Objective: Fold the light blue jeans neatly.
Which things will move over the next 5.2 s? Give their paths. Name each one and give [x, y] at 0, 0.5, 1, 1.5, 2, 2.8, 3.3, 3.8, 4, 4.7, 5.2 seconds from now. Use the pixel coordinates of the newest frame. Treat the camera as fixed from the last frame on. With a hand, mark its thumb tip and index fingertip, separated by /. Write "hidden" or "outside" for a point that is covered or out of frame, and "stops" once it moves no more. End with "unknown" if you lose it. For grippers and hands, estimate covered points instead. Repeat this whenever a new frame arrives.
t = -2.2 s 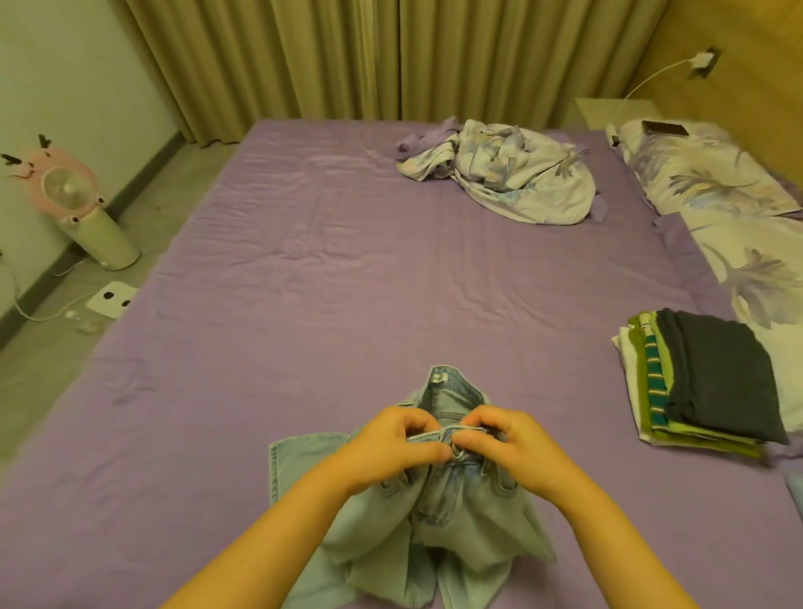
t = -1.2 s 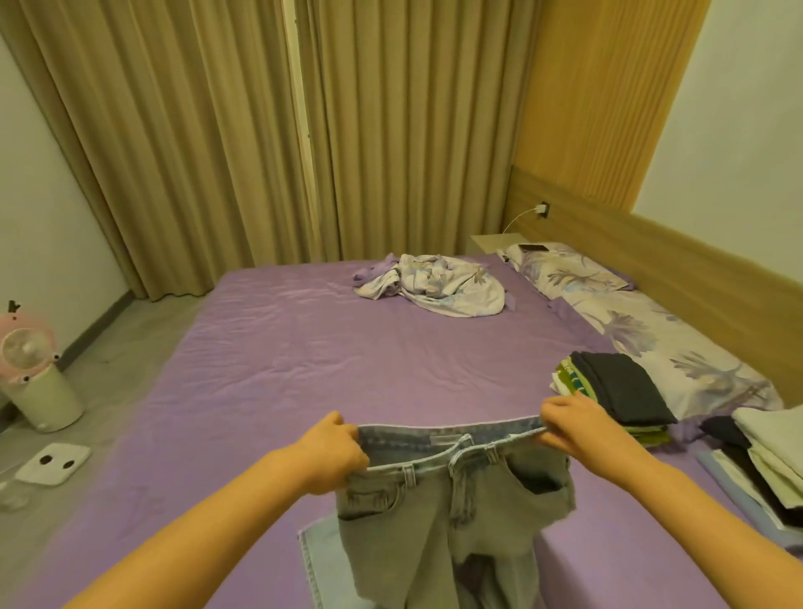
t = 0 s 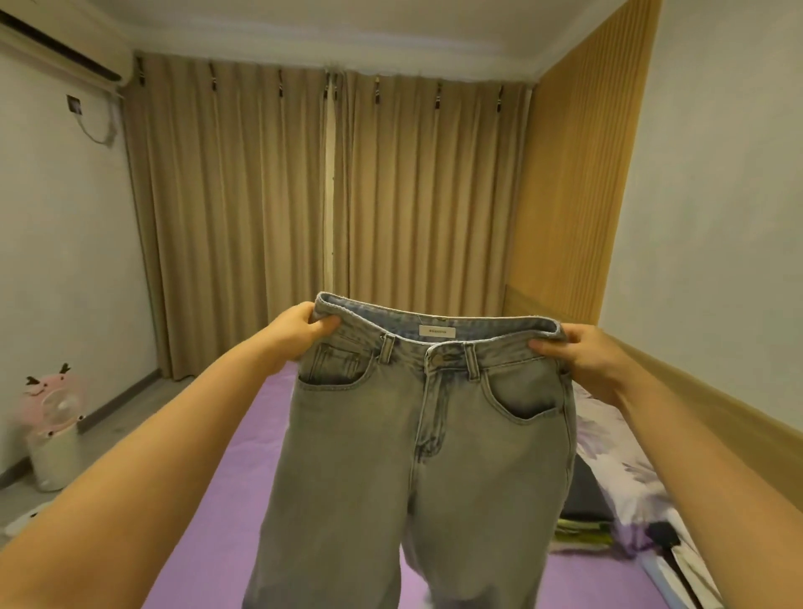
light blue jeans: [420, 471] [458, 467] [420, 575] outside [347, 572] [273, 603] [289, 600] [287, 595] [283, 588] [338, 578] [484, 599]
left hand: [341, 317]/[340, 322] [336, 221]/[336, 225] [284, 318]/[281, 358] [381, 356]/[371, 351] [319, 296]/[338, 294] [348, 331]/[320, 345] [353, 302]/[257, 314] [326, 285]/[220, 279] [329, 280]/[220, 269] [308, 272]/[181, 268] [451, 368]/[340, 366]
right hand: [528, 347]/[522, 341] [605, 234]/[601, 232] [549, 317]/[581, 342] [373, 389]/[409, 355] [411, 382]/[485, 305] [253, 410]/[281, 380] [360, 566]/[366, 542] [414, 558]/[426, 545] [398, 533]/[408, 488] [447, 485]/[448, 477] [563, 487]/[554, 480]

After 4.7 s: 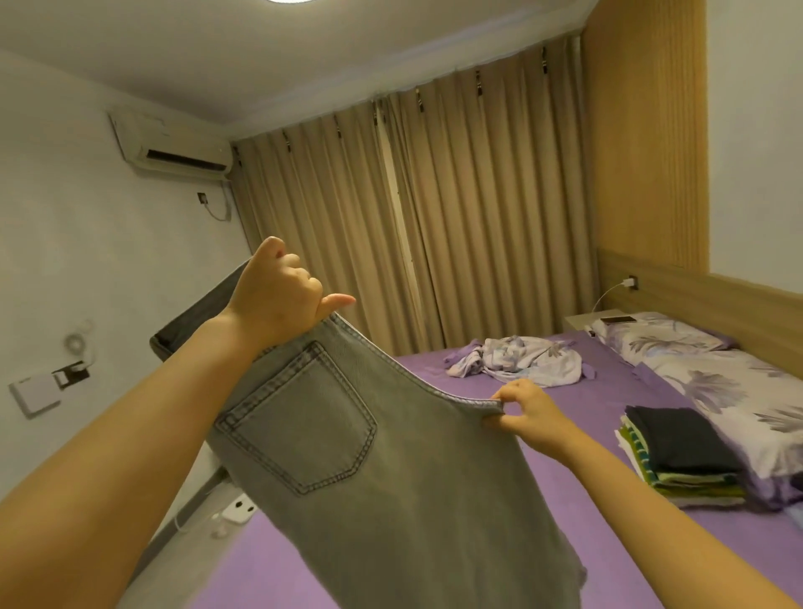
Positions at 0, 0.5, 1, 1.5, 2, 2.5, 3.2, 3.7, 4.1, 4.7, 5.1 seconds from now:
light blue jeans: [408, 465] [517, 484] [485, 512] [424, 542] [416, 542] [399, 543] [410, 559] [448, 575] [459, 564] [469, 563] [475, 537]
left hand: [352, 286]/[289, 299] [455, 327]/[390, 341] [408, 420]/[362, 425] [357, 497]/[323, 497] [343, 515]/[313, 523] [338, 524]/[315, 524] [380, 534]/[384, 519] [459, 529]/[467, 522] [477, 525]/[476, 523] [514, 537]/[512, 532] [516, 504]/[515, 487]
right hand: [488, 416]/[489, 411] [593, 412]/[586, 407] [510, 428]/[510, 436] [445, 495]/[445, 498] [421, 501]/[421, 505] [407, 504]/[408, 509] [433, 539]/[440, 526] [527, 546]/[535, 544] [549, 524]/[553, 527] [555, 550]/[566, 551] [559, 508]/[572, 508]

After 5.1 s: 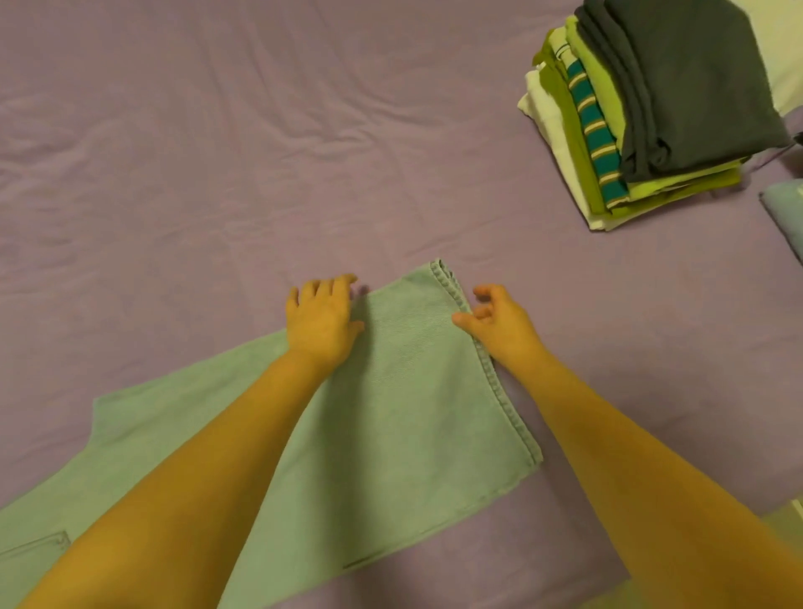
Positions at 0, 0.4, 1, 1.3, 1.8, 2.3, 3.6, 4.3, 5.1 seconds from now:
light blue jeans: [295, 446] [267, 468] [244, 483] [242, 483] [165, 521] [134, 537] [312, 469] [302, 466] [339, 499]
left hand: [360, 319]/[347, 278] [417, 434]/[397, 409] [309, 532]/[290, 483] [205, 603]/[215, 583] outside outside [233, 527]/[205, 483] [160, 534]/[89, 507] [284, 465]/[312, 428]
right hand: [451, 313]/[468, 293] [484, 406]/[497, 378] [351, 512]/[349, 456] [275, 552]/[234, 509] outside/[143, 540] outside/[47, 563] [266, 471]/[299, 402] [226, 511]/[257, 431] [336, 462]/[336, 427]

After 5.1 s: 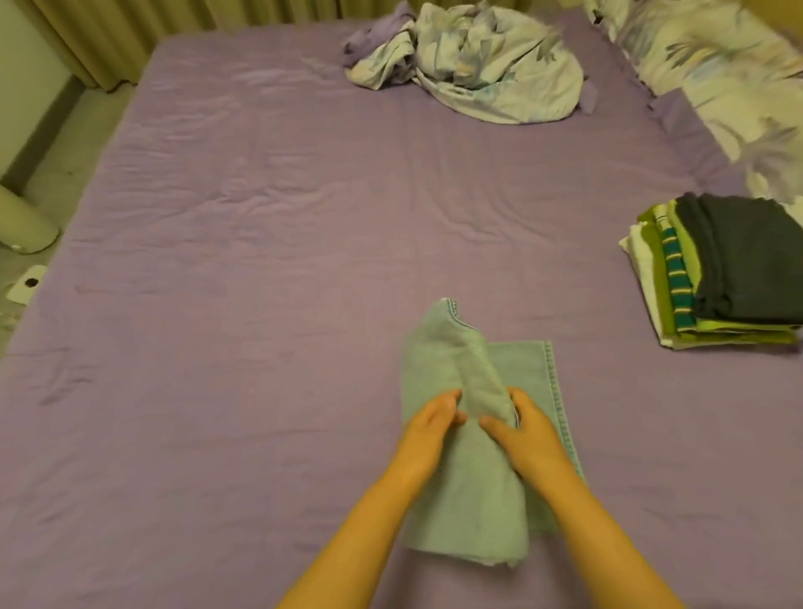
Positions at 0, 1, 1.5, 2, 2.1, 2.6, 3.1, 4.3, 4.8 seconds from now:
light blue jeans: [474, 439] [482, 448] [523, 436] [715, 464] [770, 487] outside outside outside outside
left hand: [453, 405]/[463, 395] [461, 432]/[442, 435] [493, 458]/[482, 451] outside/[802, 537] outside outside outside outside [771, 268]/[716, 259]
right hand: [476, 418]/[482, 397] [546, 436]/[549, 440] [643, 494]/[648, 468] outside outside outside outside outside outside

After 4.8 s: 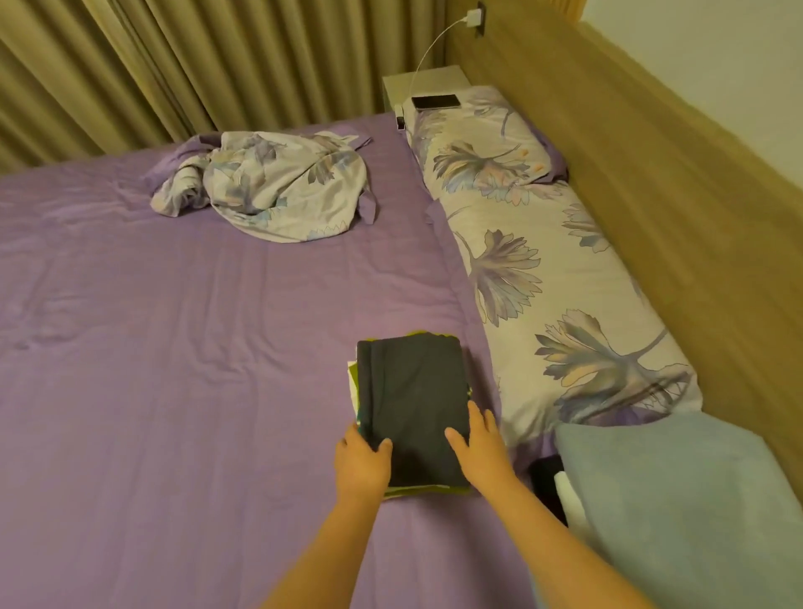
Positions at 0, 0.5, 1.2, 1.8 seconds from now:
stack of folded shirts with dark gray top: [412, 412] [416, 415] [428, 534] outside
left hand: [387, 438]/[355, 423] [382, 396]/[366, 404] [380, 508]/[398, 523] outside
right hand: [448, 424]/[471, 397] [435, 389]/[461, 383] [455, 505]/[473, 509] [479, 607]/outside

